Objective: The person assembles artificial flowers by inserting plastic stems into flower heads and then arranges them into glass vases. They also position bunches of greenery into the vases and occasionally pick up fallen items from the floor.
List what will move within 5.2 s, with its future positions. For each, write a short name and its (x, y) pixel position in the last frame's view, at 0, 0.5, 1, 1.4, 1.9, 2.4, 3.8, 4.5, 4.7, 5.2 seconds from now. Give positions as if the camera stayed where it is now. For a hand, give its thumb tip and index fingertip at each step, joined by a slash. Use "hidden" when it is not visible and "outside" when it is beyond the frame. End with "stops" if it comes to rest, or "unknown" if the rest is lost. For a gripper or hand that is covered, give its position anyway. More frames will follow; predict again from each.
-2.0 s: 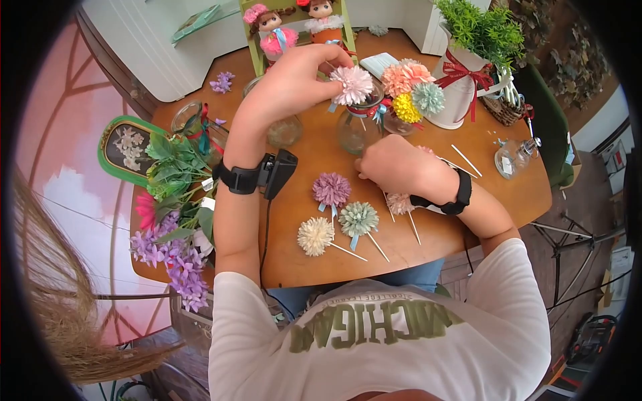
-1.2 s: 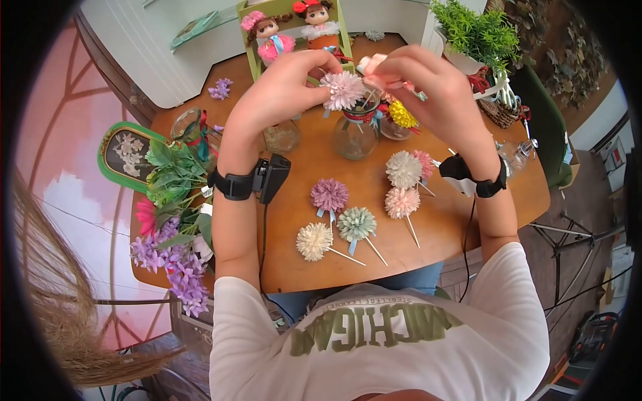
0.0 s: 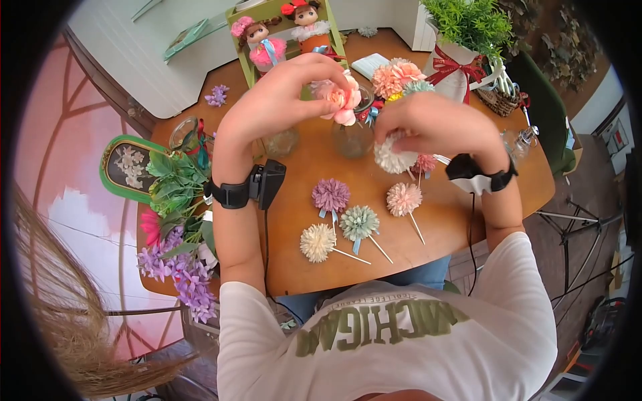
pale pink pompom flower: (323, 88) (334, 83) (345, 79) (353, 75) (354, 76) (351, 71) (367, 79) (370, 90) (371, 94) (373, 104)
peach rose: (341, 98) (336, 97) (326, 85) hidden hidden hidden hidden hidden hidden hidden
white pompom flower: (394, 153) (372, 83) (349, 100) (341, 103) (338, 102) (328, 97) (325, 92) hidden hidden hidden
peach pompom flower: (404, 198) (404, 198) (404, 198) (401, 204) (410, 56) (348, 98) (347, 108) (341, 107) (340, 112) (327, 92)
pink pompom flower: (423, 162) (423, 162) (423, 162) (423, 162) (423, 162) (423, 162) (421, 30) (367, 99) (354, 113) (354, 113)
sage green pompom flower: (359, 223) (359, 223) (359, 223) (359, 223) (359, 223) (359, 223) (359, 223) (359, 223) (359, 223) (353, 139)
left hand: (332, 105)/(346, 85) (331, 102)/(345, 84) (353, 107)/(350, 62) (327, 108)/(352, 72) (319, 104)/(349, 65) (350, 116)/(361, 58) (323, 108)/(344, 92) (352, 129)/(370, 76) (349, 125)/(371, 85) (341, 119)/(342, 54)
right hand: (403, 148)/(386, 140) (385, 80)/(380, 63) (371, 110)/(367, 92) (412, 201)/(406, 188) (435, 63)/(436, 44) (364, 118)/(349, 101) (428, 69)/(429, 61) (387, 139)/(378, 132) (377, 200)/(361, 185) (388, 138)/(366, 124)

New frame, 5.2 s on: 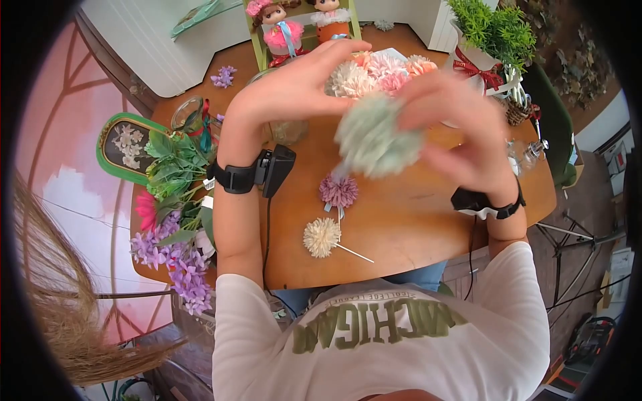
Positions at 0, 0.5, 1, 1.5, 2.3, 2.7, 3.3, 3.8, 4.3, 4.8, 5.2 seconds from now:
peach pompom flower: (351, 82) (359, 101) (347, 99) hidden hidden hidden hidden hidden hidden hidden hidden
sage green pompom flower: (379, 135) (380, 71) (379, 78) (366, 79) (349, 81) (363, 69) (358, 68) (355, 66) (340, 66) (345, 67) (344, 59)
purple pompom flower: (339, 189) (339, 189) (339, 189) (347, 193) (382, 66) (406, 69) (406, 79) (426, 73) stops
cream pompom flower: (321, 237) (321, 237) (321, 237) (321, 237) (321, 237) (321, 237) (344, 202) (470, 31) (370, 69) (370, 72) (385, 69)
left hand: (361, 112)/(367, 45) (370, 110)/(367, 44) (351, 95)/(379, 61) (328, 81)/(372, 65) (324, 71)/(354, 65) (367, 80)/(386, 42) (365, 90)/(406, 72) (373, 80)/(389, 40) (353, 87)/(363, 48) (342, 83)/(364, 40) (367, 69)/(351, 29)
right hand: (416, 139)/(400, 122) (408, 82)/(395, 67) (364, 187)/(352, 169) (370, 192)/(351, 174) (408, 82)/(394, 65) (387, 161)/(365, 150) (379, 207)/(366, 195) (499, 36)/(516, 24) (408, 87)/(387, 72) (392, 91)/(387, 73) (381, 97)/(385, 49)

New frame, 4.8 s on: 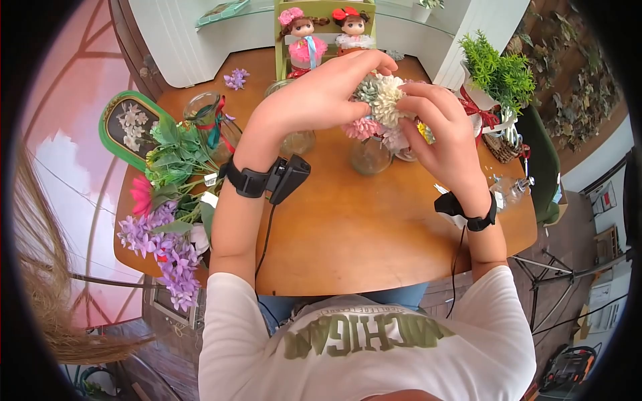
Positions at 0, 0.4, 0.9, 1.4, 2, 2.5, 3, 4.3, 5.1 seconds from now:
sage green pompom flower: (366, 91) (366, 84) (381, 61) stops
purple pompom flower: (443, 109) (443, 109) (443, 109) (443, 109) (443, 109) (443, 109) (382, 75) (357, 79) (357, 79)
cream pompom flower: (388, 99) (400, 99) (347, 49) stops
glass vase with ribbon: (371, 155) (371, 155) (371, 155) (375, 155) (360, 137) stops
glass vase with ribbon: (296, 141) (296, 141) (296, 141) (296, 141) (296, 141) (296, 141) (296, 141) (342, 204) (386, 207)
left hand: (364, 105)/(390, 70) (389, 97)/(378, 57) (378, 98)/(358, 83) (389, 189)/(389, 165) (352, 160)/(340, 149) (355, 155)/(343, 144) (367, 90)/(354, 64) (346, 188)/(357, 133) (315, 205)/(302, 137)
right hand: (407, 119)/(407, 103) (398, 123)/(410, 83) (456, 80)/(433, 61) (451, 84)/(419, 79) (420, 107)/(420, 77) (404, 117)/(401, 81) (397, 110)/(400, 77) (472, 101)/(484, 58) (505, 105)/(508, 68)

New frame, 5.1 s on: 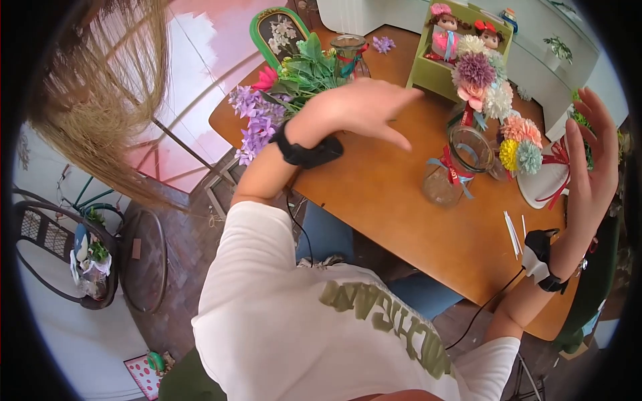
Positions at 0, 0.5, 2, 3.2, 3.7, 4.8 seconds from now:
purple lilac bunch: (256, 120) (256, 120) outside (554, 19) hidden hidden
magenta flower: (265, 78) (265, 78) outside hidden hidden (537, 96)
large pale pink dahlia: hidden hidden hidden outside (507, 14) outside
left hand: (401, 146)/(416, 93) (329, 127)/(335, 107) (514, 100)/(531, 109) (515, 85)/(513, 102) (522, 115)/(516, 125) (456, 8)/(474, 18)
right hand: (575, 121)/(583, 92) (572, 120)/(580, 90) (503, 131)/(498, 102) (461, 146)/(471, 142) (527, 110)/(523, 116) (478, 127)/(492, 138)

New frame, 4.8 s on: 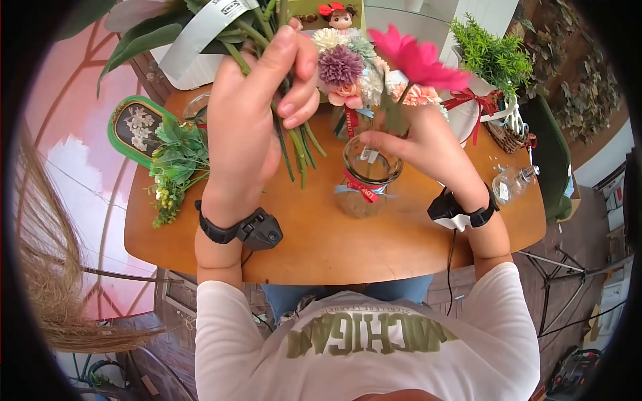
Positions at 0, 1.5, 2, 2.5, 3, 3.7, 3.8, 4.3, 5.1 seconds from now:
purple lilac bunch: hidden (553, 70) (569, 79) (548, 52) (416, 89) (317, 61) (317, 61) (317, 61) (370, 68)
magenta flower: (418, 60) hidden (417, 44) stops
large pale pink dahlia: (135, 12) outside (136, 31) (100, 35) (81, 55) (461, 77) (506, 138) (581, 153) (543, 54)
left hand: (282, 28)/(312, 24) (410, 126)/(414, 84) (279, 41)/(314, 14) (234, 41)/(290, 15) (210, 45)/(274, 9) (410, 154)/(411, 114) (414, 165)/(409, 104) (444, 212)/(458, 154) (396, 177)/(404, 158)
right hand: (367, 134)/(387, 132) (430, 113)/(430, 109) (492, 85)/(478, 91) (451, 85)/(448, 87) (418, 154)/(415, 132) (451, 232)/(430, 144) (425, 212)/(461, 106) (486, 118)/(496, 81) (506, 78)/(495, 69)

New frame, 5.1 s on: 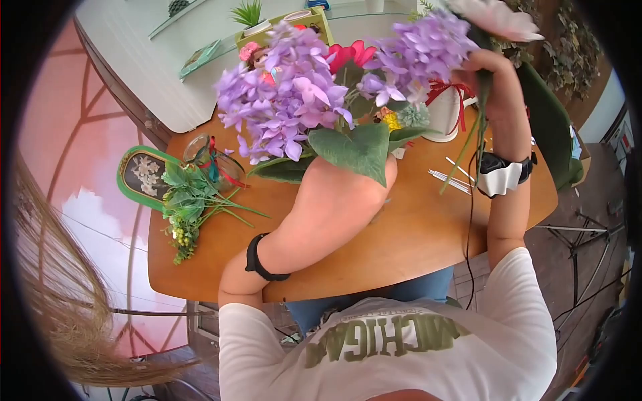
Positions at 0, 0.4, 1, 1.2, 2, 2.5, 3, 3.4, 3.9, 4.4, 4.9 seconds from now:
purple lilac bunch: (326, 88) (342, 87) (276, 89) (285, 83) (250, 102) (270, 90) (257, 96) stops
magenta flower: (350, 55) (343, 61) (392, 73) (427, 115) (328, 84) (406, 95) (406, 154) (378, 100) stops
large pale pink dahlia: (497, 18) (483, 33) (460, 60) (492, 117) (453, 102) (580, 78) (613, 156) (563, 218) (481, 145) (537, 130) (538, 153)
red rose: outside (354, 11) (390, 16) (508, 82) (326, 40) hidden hidden hidden outside (224, 86) (267, 40)
red rose: hidden hidden hidden (473, 19) (405, 4) hidden hidden hidden (446, 1) (516, 3) hidden
left hand: (377, 183)/(380, 164) (358, 193)/(377, 174) (345, 174)/(350, 161) (341, 171)/(358, 130) (345, 189)/(338, 173) (338, 195)/(332, 190) (347, 182)/(336, 175) (404, 281)/(417, 170) (400, 204)/(402, 152) (277, 122)/(285, 114) (317, 134)/(310, 131)
right hand: (465, 57)/(453, 50) (410, 72)/(381, 73) (438, 124)/(398, 88) (439, 121)/(418, 115) (419, 125)/(427, 105) (507, 49)/(493, 11) (593, 121)/(539, 37) (499, 201)/(444, 127) (368, 164)/(373, 89) (426, 120)/(414, 78) (433, 109)/(434, 89)

